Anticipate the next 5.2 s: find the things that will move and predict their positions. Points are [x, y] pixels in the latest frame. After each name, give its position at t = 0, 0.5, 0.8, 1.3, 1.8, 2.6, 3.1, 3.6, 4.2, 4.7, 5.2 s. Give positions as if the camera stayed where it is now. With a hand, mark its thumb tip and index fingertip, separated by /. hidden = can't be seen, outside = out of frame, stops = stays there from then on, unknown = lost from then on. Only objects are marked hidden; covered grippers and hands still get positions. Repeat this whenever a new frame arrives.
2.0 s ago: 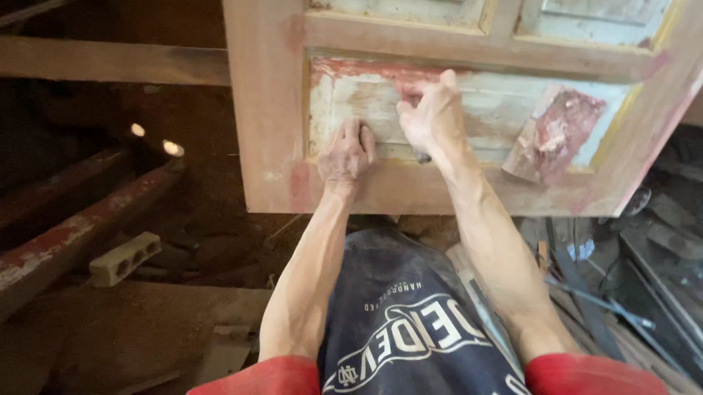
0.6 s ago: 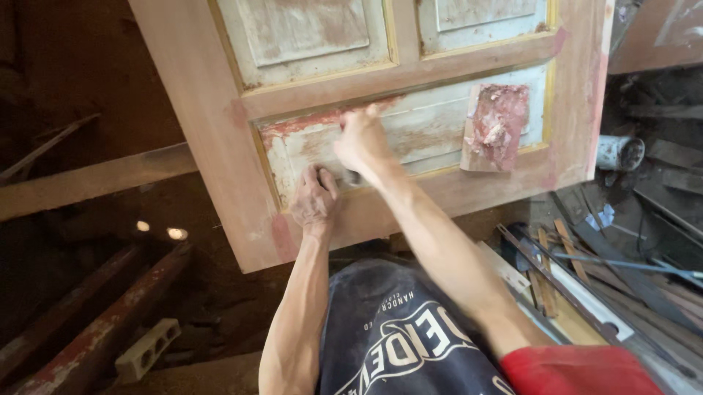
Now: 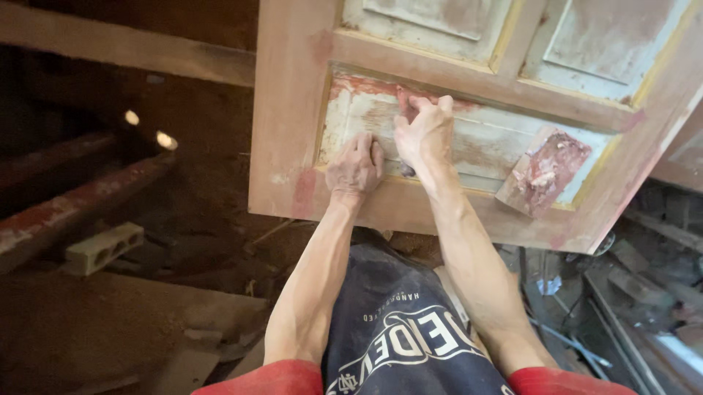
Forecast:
putty knife: [405, 123] [388, 130] [417, 114] [448, 115] [434, 108] [444, 104] [517, 117] [502, 105] [502, 98] [430, 209] [445, 254]
left hand: [376, 144]/[374, 143] [377, 148]/[372, 149] [378, 150]/[372, 144] [376, 142]/[372, 141] [374, 144]/[371, 143] [372, 143]/[370, 142] [372, 142]/[369, 142] [371, 142]/[368, 139] [371, 140]/[365, 140] [372, 140]/[367, 137] [394, 181]/[390, 171]
right hand: [399, 118]/[409, 102] [385, 117]/[389, 105] [399, 111]/[398, 96] [443, 120]/[435, 112] [421, 108]/[423, 112] [455, 107]/[431, 100] [510, 126]/[518, 94] [494, 119]/[499, 105] [496, 90]/[488, 82] [423, 199]/[420, 187] [447, 242]/[448, 238]

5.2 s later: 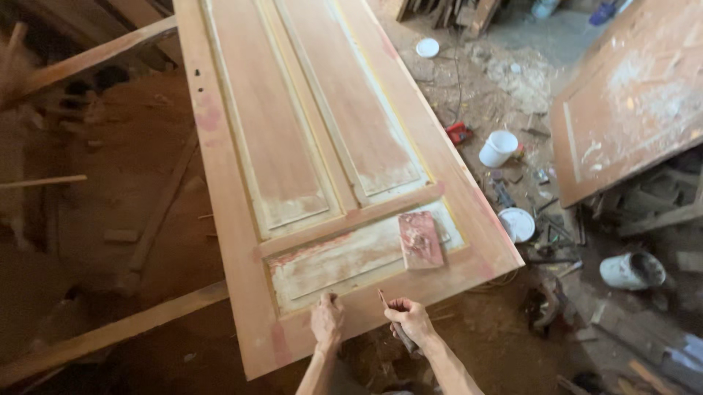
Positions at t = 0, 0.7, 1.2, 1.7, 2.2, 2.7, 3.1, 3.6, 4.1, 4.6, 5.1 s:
putty knife: [395, 321] [538, 325] [561, 290] [507, 189] [472, 168] [469, 166] [449, 178] [450, 187] [446, 182] [462, 135] [457, 132]
small board with pink putty: [420, 240] [420, 240] [420, 240] [425, 231] [439, 234] [437, 233] [437, 237] [438, 236] [434, 234] [442, 236] [471, 221]
left hand: [337, 298]/[334, 295] [444, 276]/[401, 255] [437, 267]/[397, 258] [450, 255]/[415, 256] [468, 254]/[431, 263] [462, 250]/[433, 270] [452, 259]/[435, 268] [454, 258]/[437, 267] [452, 257]/[435, 267] [455, 256]/[448, 260] [490, 241]/[471, 244]
right hand: [387, 311]/[389, 309] [532, 313]/[526, 309] [559, 290]/[556, 279] [516, 192]/[507, 184] [485, 174]/[472, 170] [468, 169]/[467, 169] [461, 176]/[449, 180] [453, 189]/[445, 194] [448, 184]/[439, 189] [469, 138]/[453, 136] [464, 137]/[453, 135]

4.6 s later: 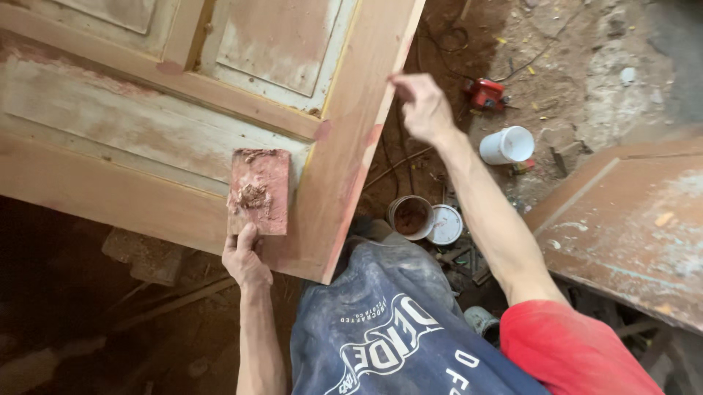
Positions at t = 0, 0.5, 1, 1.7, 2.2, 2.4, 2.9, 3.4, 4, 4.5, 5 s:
putty knife: [403, 90] [409, 82] [394, 110] [357, 193] [333, 222] [338, 238] [291, 282] outside outside hidden hidden
small board with pink putty: [259, 192] [308, 204] [324, 194] [252, 238] [221, 320] [233, 352] outside outside outside outside hidden
left hand: [250, 226]/[245, 223] [294, 244]/[278, 228] [307, 229]/[296, 216] [260, 259]/[255, 244] [253, 318]/[237, 297] [266, 343]/[252, 328] [229, 389]/[213, 373] outside outside outside [94, 362]/[109, 350]
right hand: [409, 103]/[390, 82] [411, 96]/[402, 81] [380, 105]/[384, 106] [344, 194]/[340, 178] [323, 220]/[320, 211] [330, 238]/[325, 228] [293, 285]/[277, 272] outside outside outside [213, 306]/[221, 287]

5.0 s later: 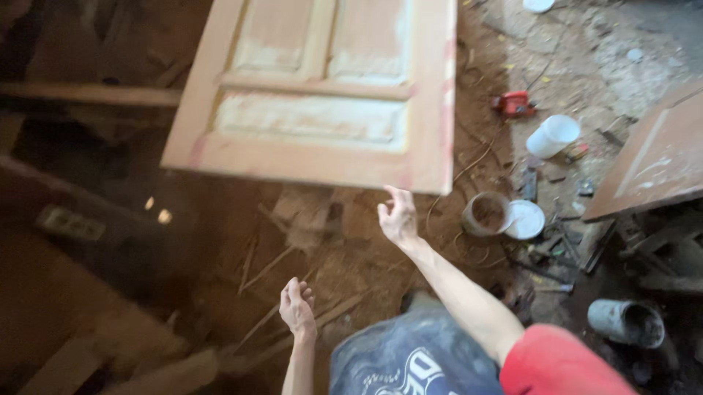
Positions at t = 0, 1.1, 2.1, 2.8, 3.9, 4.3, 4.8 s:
wooden panel door: [324, 60] [324, 60] [324, 60] outside outside outside outside
left hand: [295, 282]/[300, 280] [507, 73]/[512, 84] outside outside outside outside outside
right hand: [382, 205]/[386, 188] [533, 123]/[532, 121] outside outside outside outside outside

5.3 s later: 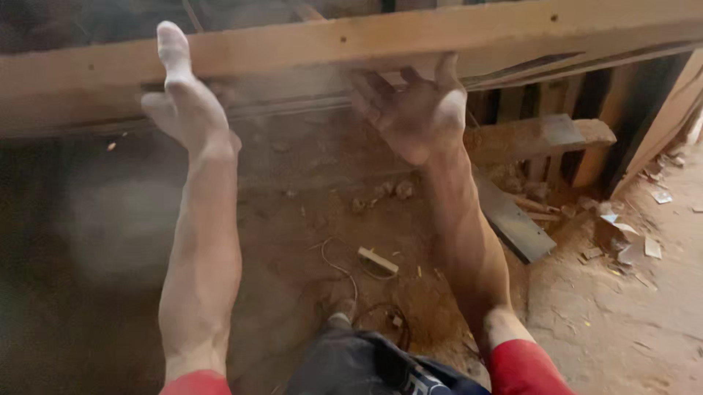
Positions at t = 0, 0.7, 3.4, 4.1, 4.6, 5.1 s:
wooden panel door: [319, 60] outside [401, 25] [419, 20] [434, 31] [413, 12]
left hand: [162, 29]/[172, 41] outside outside outside [499, 85]/[502, 101] [479, 84]/[479, 88]
right hand: [446, 53]/[393, 54] outside outside outside outside outside

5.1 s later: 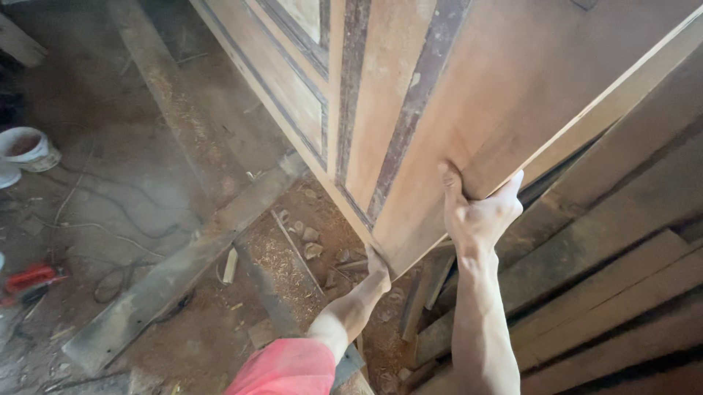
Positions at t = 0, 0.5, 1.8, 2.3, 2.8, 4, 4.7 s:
wooden panel door: [362, 88] [332, 91] [296, 58] [315, 143] [318, 122] [218, 119] [323, 106]
left hand: [371, 226]/[389, 237] [347, 246]/[363, 256] [396, 255]/[364, 227] [346, 254]/[370, 255] [346, 255]/[364, 253] [262, 302]/[268, 303] [233, 318]/[248, 319]
right hand: [448, 162]/[502, 149] [400, 183]/[449, 177] unknown

